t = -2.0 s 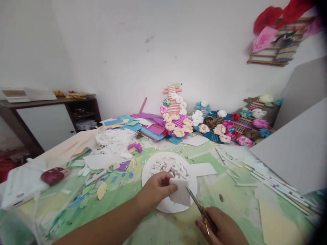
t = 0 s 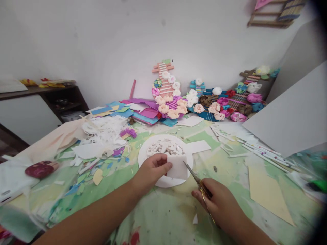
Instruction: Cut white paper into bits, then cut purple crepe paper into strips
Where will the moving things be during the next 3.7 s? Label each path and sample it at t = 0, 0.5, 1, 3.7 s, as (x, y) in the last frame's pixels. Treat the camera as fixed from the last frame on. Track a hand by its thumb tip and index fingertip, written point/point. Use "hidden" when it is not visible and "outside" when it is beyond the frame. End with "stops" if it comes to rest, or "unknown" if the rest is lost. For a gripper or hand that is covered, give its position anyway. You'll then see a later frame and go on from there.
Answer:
gold-handled scissors: (200, 184) (200, 184) (202, 182) (238, 159)
small white paper piece: (177, 167) (176, 167) (181, 165) (215, 157)
purple crepe paper: (144, 104) (144, 104) (144, 104) (140, 99)
left hand: (173, 164)/(171, 164) (171, 162)/(169, 161) (170, 160)/(169, 159) (160, 102)/(159, 101)
right hand: (193, 190)/(205, 198) (194, 192)/(204, 199) (196, 189)/(206, 197) (227, 166)/(232, 173)

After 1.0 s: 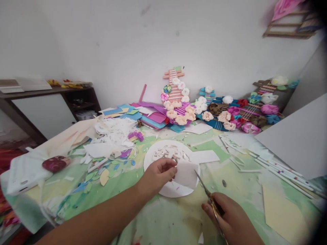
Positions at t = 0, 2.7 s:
gold-handled scissors: (209, 196) (250, 175)
small white paper piece: (186, 174) (224, 170)
left hand: (177, 169)/(176, 167) (168, 108)/(167, 106)
right hand: (202, 203)/(213, 214) (238, 181)/(243, 189)

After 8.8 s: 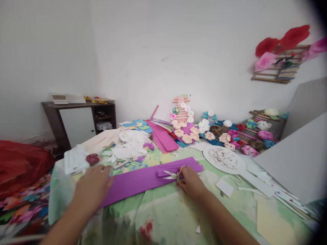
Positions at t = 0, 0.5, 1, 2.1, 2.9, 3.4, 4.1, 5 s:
gold-handled scissors: (176, 176) (171, 173) (190, 165) (198, 207) (180, 196) (215, 172) outside outside
purple crepe paper: (146, 179) (135, 179) (155, 179) (169, 187) (164, 173) (174, 159) (191, 203) (182, 194)
left hand: (112, 179)/(113, 173) (140, 184)/(141, 184) (159, 194)/(163, 195) (170, 199)/(164, 192) (174, 154)/(172, 158) (173, 157)/(176, 142) (174, 207)/(181, 193) (215, 240)/(210, 233)
right hand: (180, 183)/(181, 178) (175, 175)/(174, 174) (193, 170)/(191, 164) (204, 209)/(198, 202) (180, 203)/(181, 187) (217, 174)/(217, 172) outside outside

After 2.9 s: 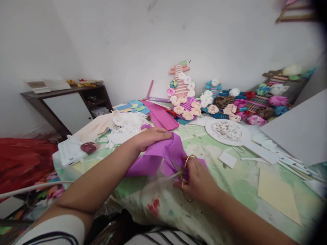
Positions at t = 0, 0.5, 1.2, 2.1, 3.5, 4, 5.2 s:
gold-handled scissors: (183, 174) (220, 147) (232, 216) outside hidden (223, 188) (246, 169)
purple crepe paper: (163, 155) (174, 140) (194, 178) (184, 171) (239, 105) (190, 159) (206, 170)
left hand: (172, 135)/(171, 139) (171, 138)/(174, 120) (177, 183)/(184, 169) (219, 208)/(213, 202) (189, 66)/(188, 55) (161, 142)/(159, 138) (193, 167)/(191, 159)
right hand: (182, 180)/(184, 165) (222, 150)/(222, 148) (239, 213)/(234, 213) (312, 238)/outside unknown

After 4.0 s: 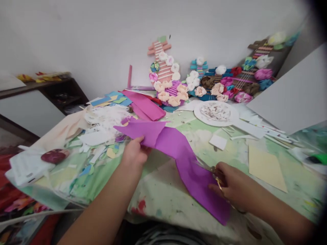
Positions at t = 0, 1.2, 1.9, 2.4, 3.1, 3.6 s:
gold-handled scissors: (216, 174) (238, 150) (215, 180) (210, 180) stops
purple crepe paper: (179, 150) (197, 158) (203, 159) (204, 161) (199, 159) (197, 159)
left hand: (145, 135)/(142, 131) (182, 158)/(180, 150) (192, 155)/(192, 144) (194, 160)/(193, 156) (191, 163)/(195, 160) (192, 166)/(195, 158)
right hand: (213, 183)/(219, 180) (232, 158)/(238, 156) (221, 193)/(221, 183) (214, 192)/(222, 187) (219, 193)/(219, 188) (216, 205)/(219, 185)

